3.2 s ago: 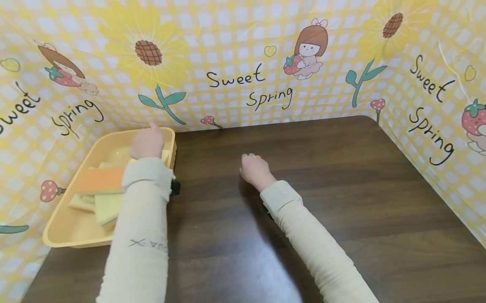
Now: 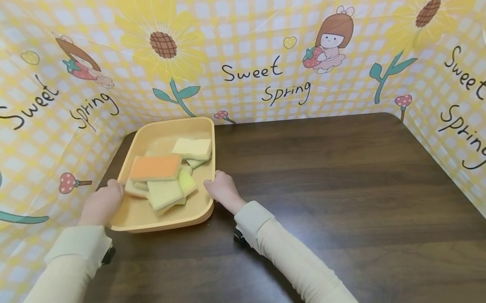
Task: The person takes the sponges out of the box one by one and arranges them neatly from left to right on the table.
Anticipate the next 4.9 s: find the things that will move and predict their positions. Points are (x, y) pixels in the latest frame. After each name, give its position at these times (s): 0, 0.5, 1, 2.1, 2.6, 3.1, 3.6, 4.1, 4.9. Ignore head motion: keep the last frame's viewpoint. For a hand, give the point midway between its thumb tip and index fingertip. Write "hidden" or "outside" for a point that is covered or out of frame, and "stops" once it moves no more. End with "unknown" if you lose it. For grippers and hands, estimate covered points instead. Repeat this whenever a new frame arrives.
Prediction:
yellow plastic tray: (167, 174) (184, 172) (200, 168) (229, 166) (239, 165) (249, 165) (257, 165) (265, 165) (268, 165)
orange sponge: (156, 167) (172, 165) (189, 161) (219, 159) (228, 158) (237, 158) (245, 157) (253, 158) (257, 158)
pale yellow-green sponge: (166, 194) (181, 191) (199, 188) (227, 186) (237, 185) (247, 184) (255, 184) (264, 184) (269, 185)
left hand: (114, 189) (129, 186) (146, 179) (174, 175) (183, 174) (194, 174) (202, 173) (209, 174) (213, 175)
right hand: (203, 182) (219, 178) (235, 177) (263, 178) (273, 178) (283, 176) (290, 175) (297, 175) (301, 175)

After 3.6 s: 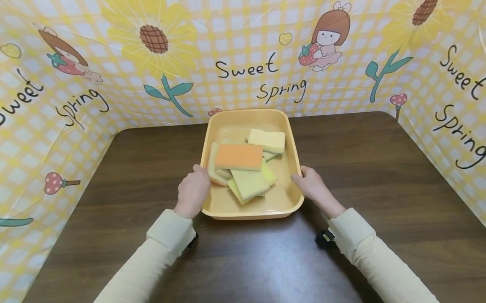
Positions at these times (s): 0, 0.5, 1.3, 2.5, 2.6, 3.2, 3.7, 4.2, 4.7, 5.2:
yellow plastic tray: (251, 164) (260, 164) stops
orange sponge: (239, 157) (247, 157) (252, 157) (254, 156) (254, 156) (254, 156) (255, 157) stops
pale yellow-green sponge: (250, 183) (259, 184) (261, 185) (257, 180) stops
left hand: (195, 173) (203, 173) stops
right hand: (285, 174) (293, 174) (296, 174) (274, 149) (273, 149) (268, 151) (269, 154) (266, 154) (269, 157) (272, 157)

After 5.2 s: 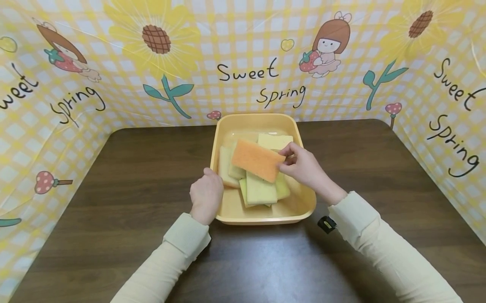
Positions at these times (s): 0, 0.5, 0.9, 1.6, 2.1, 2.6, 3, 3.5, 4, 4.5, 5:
orange sponge: (258, 161) (279, 130) (311, 111) (315, 130) (315, 138) (312, 141) stops
right hand: (271, 161) (291, 140) (313, 127) (317, 142) (316, 149) (314, 152) stops

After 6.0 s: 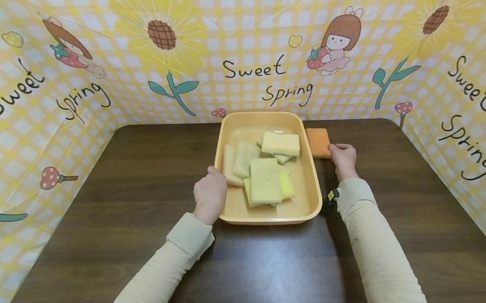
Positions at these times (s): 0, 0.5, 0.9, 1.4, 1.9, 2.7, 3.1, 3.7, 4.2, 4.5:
right hand: (322, 146) (321, 138) (301, 147) (279, 168) (270, 180) (267, 184) (268, 188) stops

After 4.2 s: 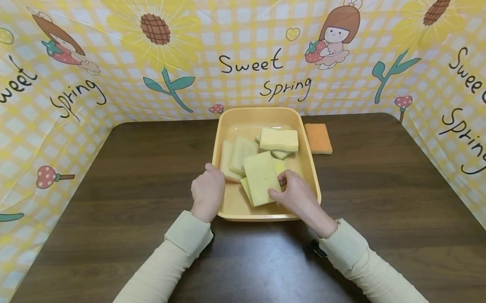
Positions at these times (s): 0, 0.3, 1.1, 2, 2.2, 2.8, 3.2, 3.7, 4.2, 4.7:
pale yellow-green sponge: (262, 178) (263, 177) (263, 177) (267, 171) (269, 168) (291, 149) (318, 130) (350, 115) (353, 111) (348, 119)
right hand: (266, 185) (267, 186) (268, 185) (274, 178) (275, 177) (295, 159) (319, 141) (348, 127) (348, 123) (345, 129)

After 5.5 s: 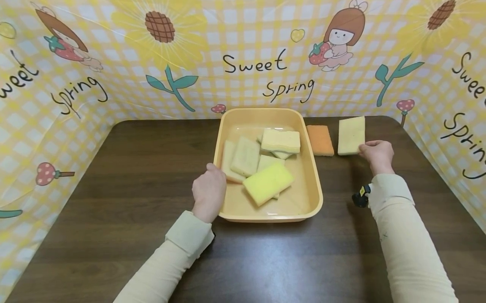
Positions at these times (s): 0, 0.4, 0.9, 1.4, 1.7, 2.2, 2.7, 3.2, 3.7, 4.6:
pale yellow-green sponge: (352, 136) (349, 136) (349, 138) (346, 140) (345, 140) (344, 140) (344, 140) (343, 141) stops
right hand: (351, 146) (349, 146) (351, 148) (350, 149) (349, 150) (348, 150) (348, 150) (347, 151) (352, 144) (320, 132)

